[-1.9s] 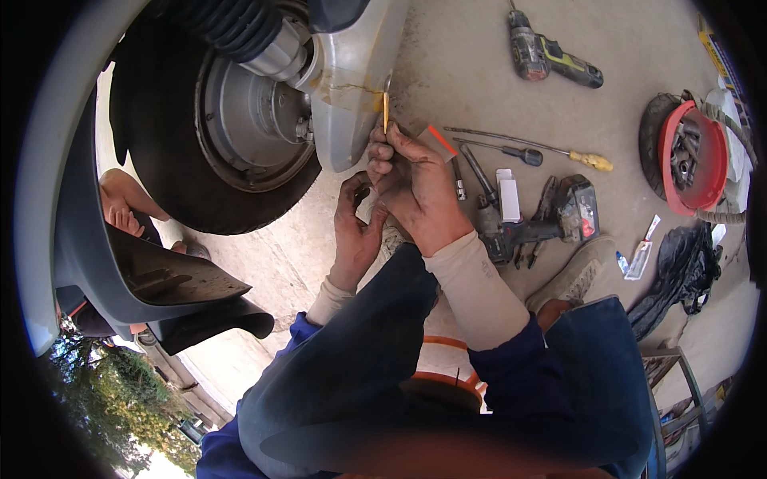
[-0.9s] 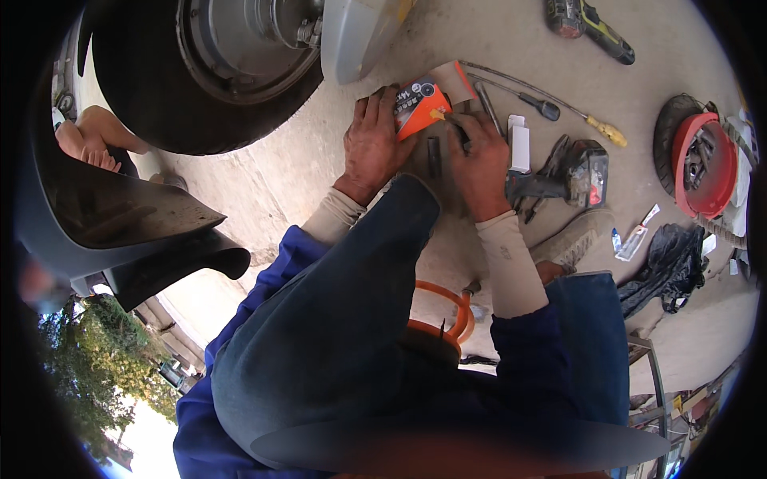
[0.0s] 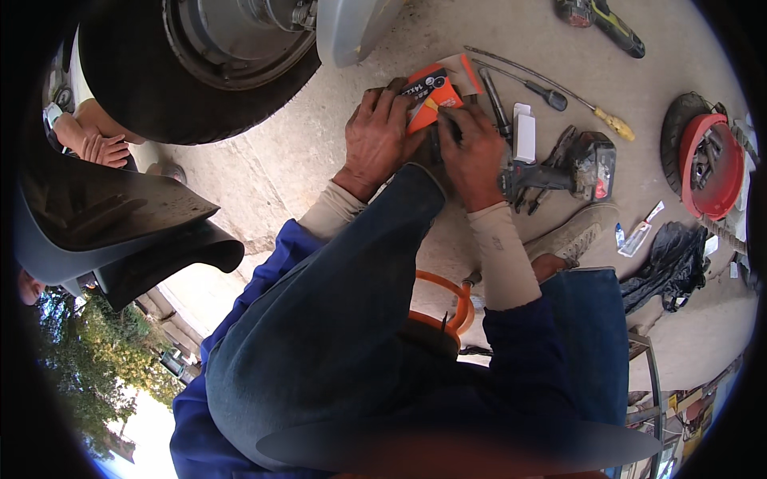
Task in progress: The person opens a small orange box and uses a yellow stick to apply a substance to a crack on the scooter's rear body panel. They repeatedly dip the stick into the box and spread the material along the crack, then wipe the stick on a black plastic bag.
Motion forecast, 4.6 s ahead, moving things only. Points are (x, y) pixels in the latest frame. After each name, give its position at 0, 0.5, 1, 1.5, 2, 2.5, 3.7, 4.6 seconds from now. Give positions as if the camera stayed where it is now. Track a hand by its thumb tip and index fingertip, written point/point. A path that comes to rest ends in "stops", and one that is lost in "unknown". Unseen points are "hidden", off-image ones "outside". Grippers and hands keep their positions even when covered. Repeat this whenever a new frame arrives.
yellow applicator stick: (433, 105) (433, 99) (422, 83) outside outside outside outside (471, 33)
small orange and black box: (429, 97) (429, 95) (426, 91) (418, 87) (420, 90) (422, 89) (421, 91) (411, 91)
left hand: (421, 127)/(411, 100) (418, 124)/(410, 101) (417, 123)/(406, 93) (401, 119)/(378, 89) (392, 116)/(374, 91) (394, 119)/(373, 94) (365, 60)/(354, 28) (404, 123)/(371, 70)
right hand: (443, 119)/(445, 108) (443, 112)/(448, 101) (436, 95)/(442, 82) (458, 8)/(454, 5) outside outside outside (493, 38)/(487, 36)

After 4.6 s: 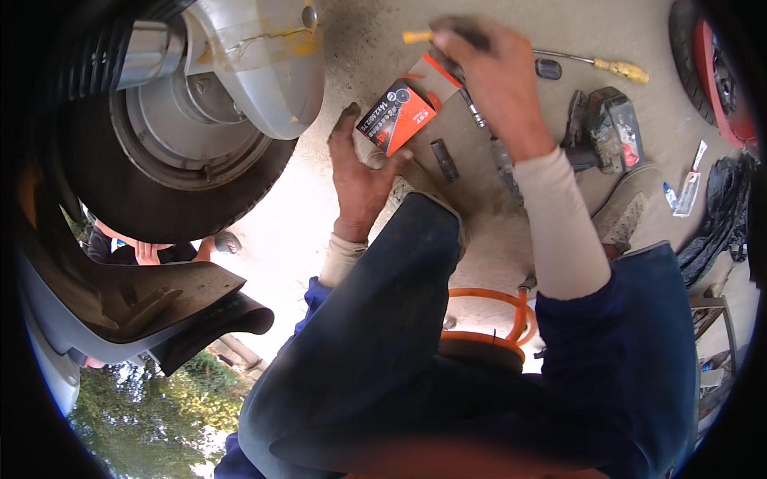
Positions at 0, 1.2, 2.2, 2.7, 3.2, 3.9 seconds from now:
yellow applicator stick: (418, 37) (696, 160) hidden hidden hidden hidden
small orange and black box: (398, 116) (423, 134) (547, 344) hidden hidden hidden
left hand: (403, 150)/(352, 110) (423, 247)/(274, 165) (350, 322)/(341, 240) unknown
right hand: (440, 33)/(438, 32) (724, 233)/(720, 138) unknown

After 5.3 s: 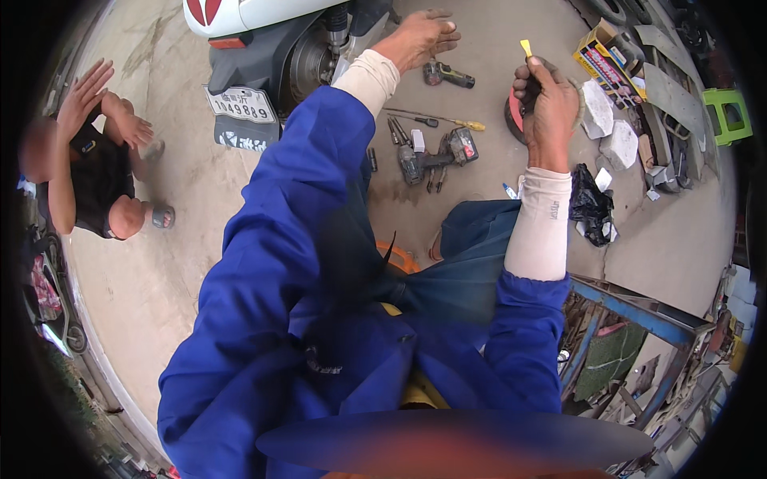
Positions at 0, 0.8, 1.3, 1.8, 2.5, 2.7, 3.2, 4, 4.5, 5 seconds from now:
yellow applicator stick: (526, 49) (544, 56) (537, 57) (539, 56) (529, 56) (529, 44) (523, 27) (485, 10) (489, 18) (483, 23)
small white carton: (417, 140) (421, 136) (421, 136) (422, 94) stops
dark metal socket: (373, 159) (373, 159) (373, 159) (390, 147) (415, 129) (415, 130) stops
left hand: (450, 24)/(450, 16) (420, 153)/(420, 140) (427, 161)/(424, 143) (367, 165)/(360, 149) (408, 136)/(405, 123) (452, 93)/(452, 86) (512, 40)/(514, 45) (475, 28)/(476, 27) (471, 24)/(471, 21) (472, 22)/(470, 18)
right hand: (533, 59)/(527, 58) (550, 67)/(546, 62) (546, 67)/(544, 65) (546, 62)/(544, 58) (539, 66)/(537, 63) (536, 56)/(534, 52) (527, 41)/(523, 36) (491, 23)/(500, 19) (493, 34)/(505, 30) (489, 38)/(497, 33)

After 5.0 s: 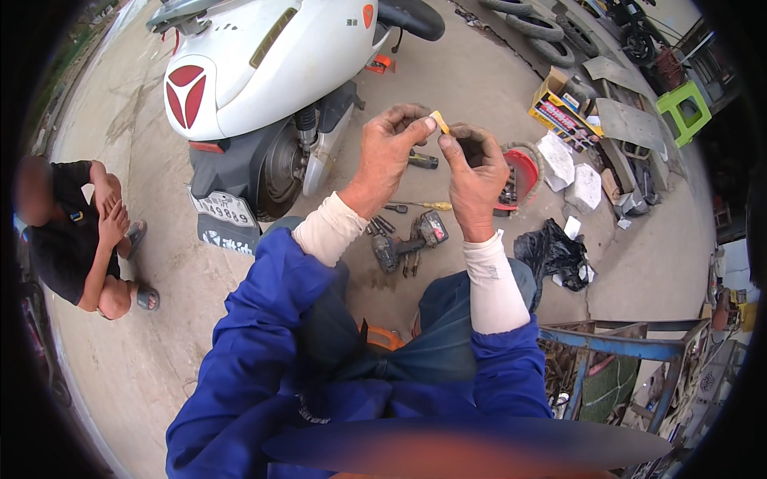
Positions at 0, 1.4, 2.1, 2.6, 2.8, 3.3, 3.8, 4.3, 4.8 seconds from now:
yellow applicator stick: (440, 122) (460, 265) (446, 290) (447, 337) (467, 274) (462, 260) (437, 347) (496, 245) (484, 211)
left hand: (429, 123)/(427, 116) (404, 141)/(412, 137) (397, 135)/(408, 134) (406, 147)/(414, 149) (401, 144)/(409, 145) (397, 151)/(405, 152) (414, 151)/(418, 154) (457, 200)/(462, 194) (456, 196)/(453, 192)
right hand: (446, 137)/(453, 129) (460, 272)/(461, 268) (444, 306)/(445, 297) (450, 342)/(449, 337) (467, 282)/(467, 277) (460, 272)/(461, 266) (438, 358)/(437, 349) (498, 254)/(503, 250) (487, 223)/(495, 221)

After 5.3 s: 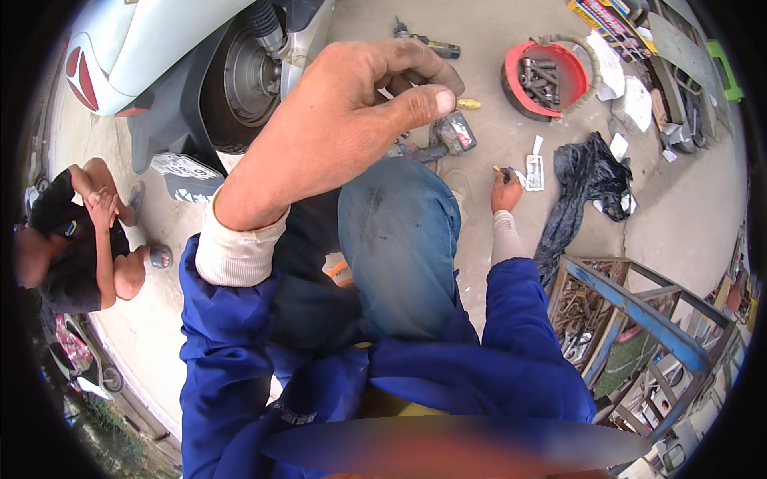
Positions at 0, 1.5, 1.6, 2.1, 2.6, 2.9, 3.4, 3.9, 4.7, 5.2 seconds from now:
yellow applicator stick: (499, 171) (543, 204) (566, 206) (644, 119) (548, 17) (518, 7) (480, 23) (506, 7) (491, 16) (481, 22)
black plastic bag: (588, 180) (583, 175) (582, 182) (616, 199) (510, 72) (490, 68) (458, 85) (473, 73) (459, 95) (456, 91)
left hand: (449, 99)/(443, 90) (451, 80)/(451, 74) (463, 89)/(461, 80) (554, 129)/(551, 68) (501, 14)/outside outside outside outside (470, 10)/(462, 5) outside
right hand: (498, 173)/(500, 170) (545, 208)/(545, 207) (563, 208)/(563, 206) (640, 131)/(638, 120) (553, 28)/(554, 23) (525, 20)/(523, 16) (496, 36)/(503, 28) (509, 23)/(507, 19) (502, 33)/(510, 27) (506, 34)/(507, 25)

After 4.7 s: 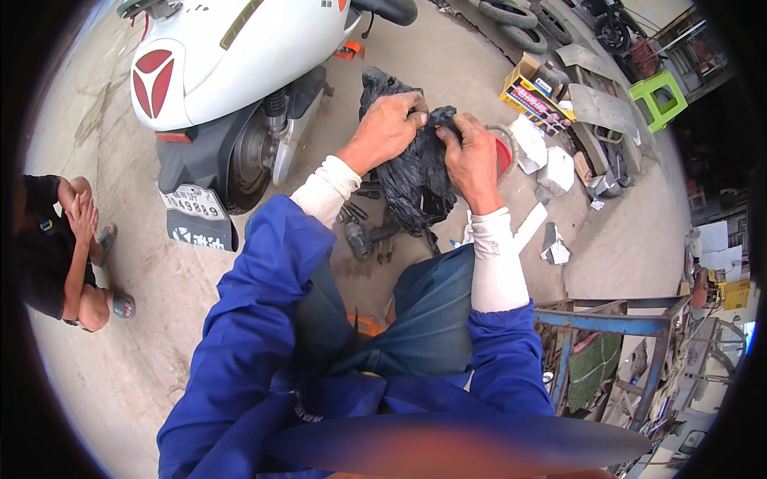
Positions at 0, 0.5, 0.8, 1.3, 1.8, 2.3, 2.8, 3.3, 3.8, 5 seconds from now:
left hand: (424, 115)/(419, 111) (420, 97)/(415, 97) (420, 105)/(425, 101) (434, 113)/(433, 111) (431, 107)/(431, 110) (427, 104)/(429, 103) (416, 95)/(425, 91) (439, 108)/(443, 99) (436, 107)/(439, 100) (427, 99)/(433, 97)

